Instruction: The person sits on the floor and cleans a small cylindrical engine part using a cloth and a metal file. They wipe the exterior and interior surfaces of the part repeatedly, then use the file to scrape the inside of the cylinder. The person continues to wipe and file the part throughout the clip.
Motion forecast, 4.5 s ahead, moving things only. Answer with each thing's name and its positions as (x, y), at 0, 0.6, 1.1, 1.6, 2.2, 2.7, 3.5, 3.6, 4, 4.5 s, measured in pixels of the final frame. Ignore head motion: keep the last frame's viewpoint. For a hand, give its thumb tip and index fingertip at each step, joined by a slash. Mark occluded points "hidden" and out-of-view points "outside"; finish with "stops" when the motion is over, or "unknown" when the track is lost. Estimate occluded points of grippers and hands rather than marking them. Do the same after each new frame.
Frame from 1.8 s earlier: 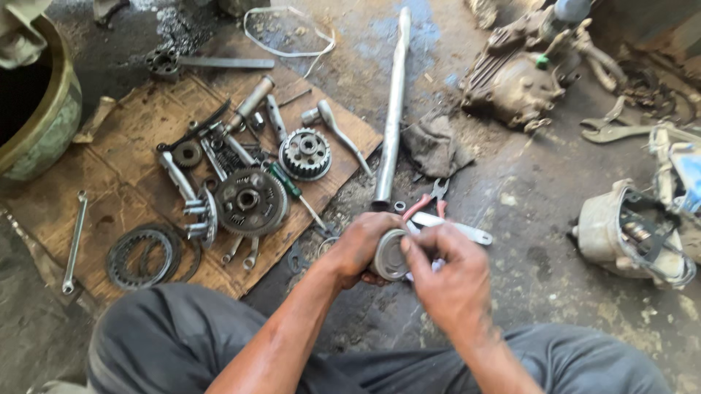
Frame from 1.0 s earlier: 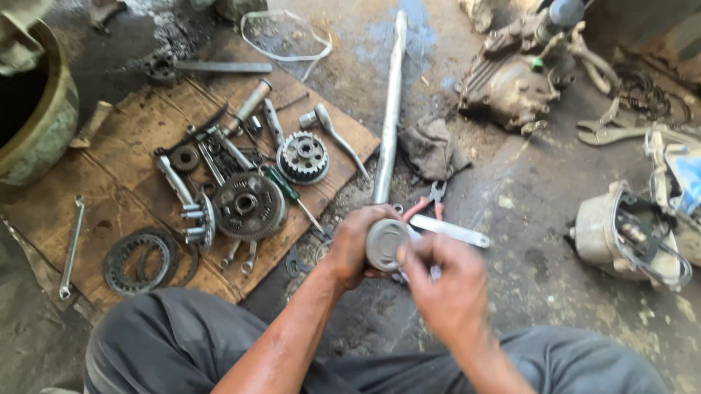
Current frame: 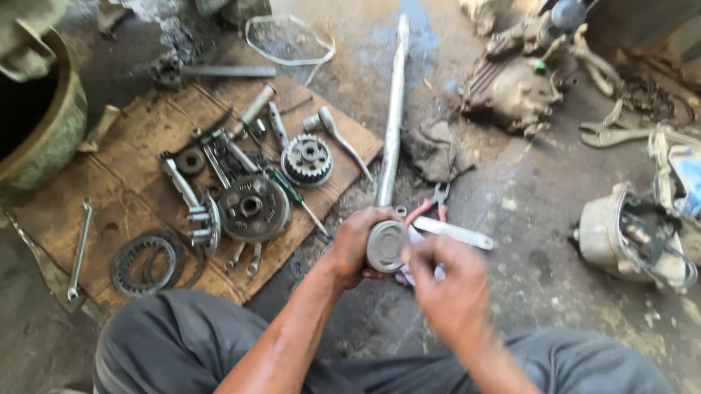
round metal piston: (387, 246) (390, 253) (395, 248) (390, 245) (341, 220) (360, 229) (376, 236) (381, 237) hidden hidden
light purple cloth: (423, 271) (423, 271) (423, 271) (423, 271) (423, 271) (425, 269) (452, 231) (438, 264) (389, 264) (408, 259)
left hand: (387, 211)/(402, 230) (392, 216)/(409, 241) (389, 212)/(405, 227) (380, 214)/(399, 229) (323, 185)/(358, 197) (337, 199)/(369, 206) (361, 209)/(386, 214) (365, 209)/(391, 213) (381, 225)/(407, 220) (385, 223)/(409, 225)
right hand: (410, 252)/(414, 254) (411, 239)/(421, 243) (417, 234)/(426, 239) (413, 234)/(418, 231) (413, 299)/(405, 291) (436, 241)/(450, 233) (478, 202)/(474, 187) (464, 223)/(455, 200) (395, 225)/(396, 216) (398, 242)/(398, 230)

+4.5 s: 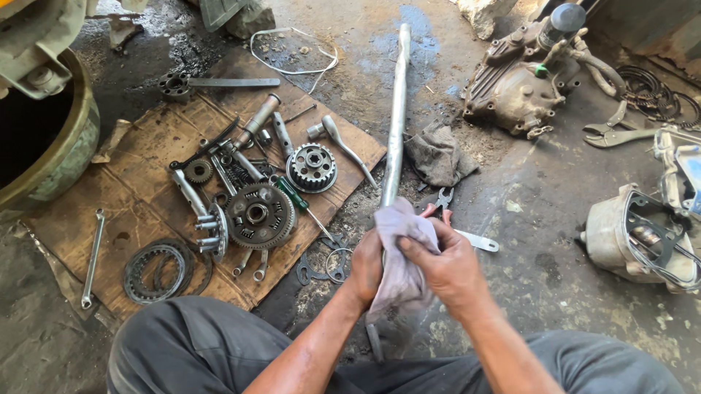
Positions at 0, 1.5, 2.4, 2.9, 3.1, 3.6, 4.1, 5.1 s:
round metal piston: hidden (344, 225) (366, 224) (404, 256) (395, 253) (397, 254) stops
light purple cloth: (402, 260) (399, 296) (405, 295) stops
left hand: (388, 226)/(412, 228) (317, 199)/(349, 202) (343, 199)/(368, 200) (380, 230)/(409, 229) (373, 228)/(401, 225) stops
right hand: (401, 245)/(400, 233) (409, 285)/(424, 249) (419, 286)/(447, 270) (423, 250)/(423, 236) (408, 261)/(408, 250) (413, 261)/(419, 259) stops

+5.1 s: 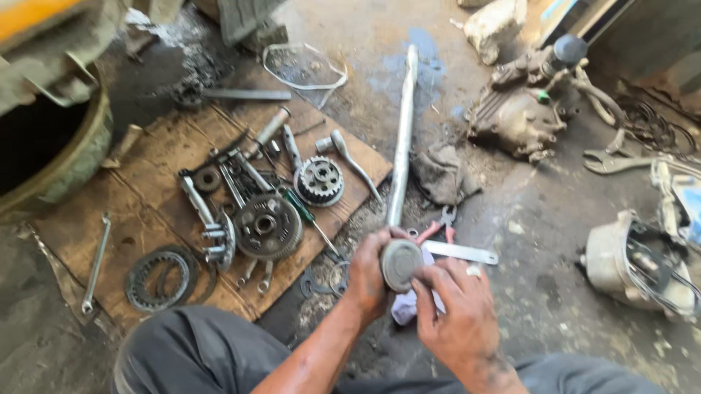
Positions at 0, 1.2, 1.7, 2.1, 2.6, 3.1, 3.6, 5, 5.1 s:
round metal piston: (401, 265) (395, 254) (395, 256) (382, 248) (387, 241) (379, 202) (407, 234) (406, 244) (394, 235)
small gray abrasive file: hidden hidden hidden (411, 262) (417, 250) (420, 217) (439, 239) (438, 277) (438, 281)
left hand: (385, 233)/(408, 238) (378, 224)/(407, 232) (376, 228)/(403, 231) (364, 224)/(392, 225) (367, 219)/(393, 218) (362, 186)/(392, 188) (389, 210)/(418, 211) (389, 216)/(415, 220) (381, 214)/(407, 217)
right hand: (422, 270)/(426, 265) (421, 251)/(425, 248) (414, 254)/(418, 252) (410, 255)/(417, 253) (412, 248)/(416, 252) (417, 226)/(422, 226) (435, 244)/(436, 240) (433, 257)/(436, 262) (438, 267)/(442, 272)

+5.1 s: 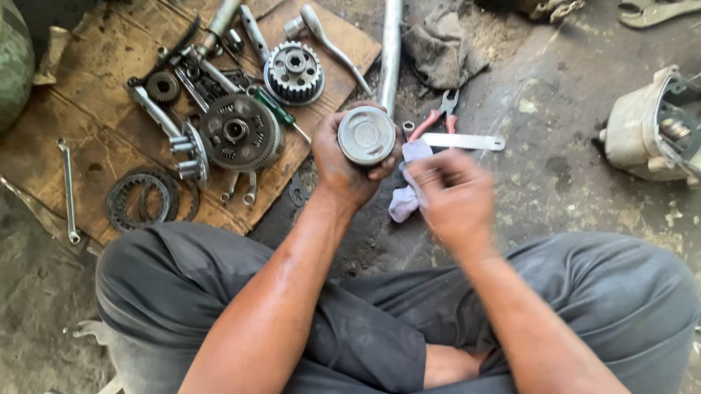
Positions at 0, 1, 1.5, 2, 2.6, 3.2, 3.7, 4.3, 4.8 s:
round metal piston: (366, 136) (382, 140) (389, 145) (392, 149) (397, 158) (396, 159) (398, 165) (376, 144) (391, 147)
small gray abrasive file: (410, 175) hidden hidden hidden hidden hidden hidden hidden (393, 159)
left hand: (351, 114)/(378, 113) (371, 104)/(400, 122) (379, 109)/(405, 125) (374, 106)/(404, 126) (379, 119)/(405, 137) (383, 124)/(406, 140) (387, 130)/(407, 149) (355, 115)/(389, 119) (360, 113)/(405, 124)
right hand: (412, 163)/(417, 168) (405, 151)/(413, 154) (412, 141)/(420, 155) (425, 127)/(430, 135) (405, 161)/(410, 161) (415, 136)/(419, 139) (421, 136)/(426, 140) (442, 154)/(449, 134) (398, 157)/(398, 153)

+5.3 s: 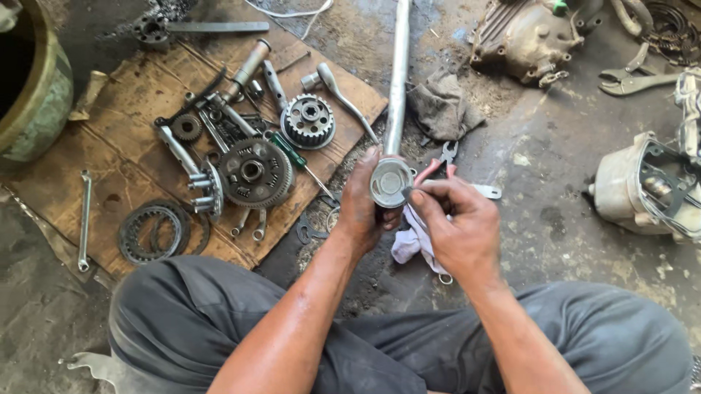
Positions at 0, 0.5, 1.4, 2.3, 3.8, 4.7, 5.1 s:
round metal piston: (391, 183) (400, 200) (405, 202) (404, 200) (398, 212) (392, 199) (391, 198)
left hand: (371, 145)/(400, 175) (385, 167)/(401, 200) (387, 172)/(403, 198) (389, 171)/(409, 188) (391, 176)/(411, 196) (373, 172)/(396, 192) (375, 167)/(401, 184)
right hand: (411, 194)/(414, 189) (408, 186)/(413, 185) (411, 197)/(408, 199) (407, 191)/(409, 188) (404, 188)/(415, 199) (398, 202)/(403, 206) (402, 195)/(408, 204)

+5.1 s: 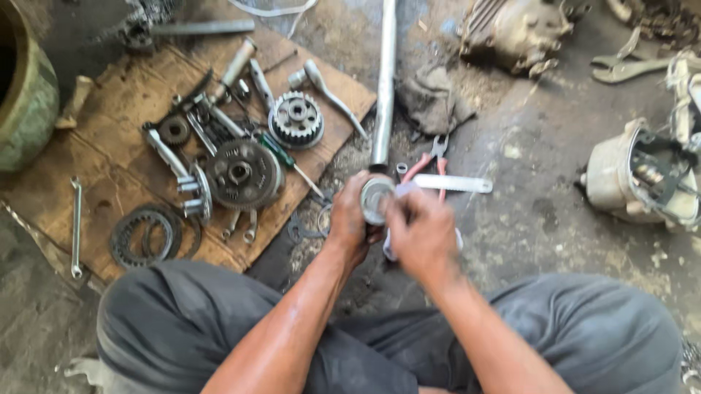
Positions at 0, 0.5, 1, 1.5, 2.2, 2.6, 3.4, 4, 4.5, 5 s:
round metal piston: (378, 200) (381, 204) (376, 198) (383, 205) (338, 168) (351, 174) (396, 219) (403, 226) (409, 231) (379, 187)
light purple cloth: (399, 236) (399, 236) (399, 236) (399, 236) (399, 236) (406, 208) (419, 243) (371, 199) (415, 232) (414, 249)
left hand: (361, 170)/(388, 185) (367, 171)/(386, 196) (360, 166)/(386, 181) (372, 167)/(391, 192) (312, 142)/(350, 156) (324, 148)/(359, 156) (383, 182)/(411, 197) (363, 171)/(398, 175) (407, 202)/(412, 222) (356, 161)/(391, 163)
right hand: (388, 197)/(395, 206) (393, 185)/(400, 190) (388, 202)/(396, 204) (393, 191)/(401, 200) (383, 242)/(386, 226) (405, 198)/(417, 193) (431, 161)/(433, 179) (358, 219)/(363, 168) (420, 157)/(408, 172) (422, 189)/(427, 170)

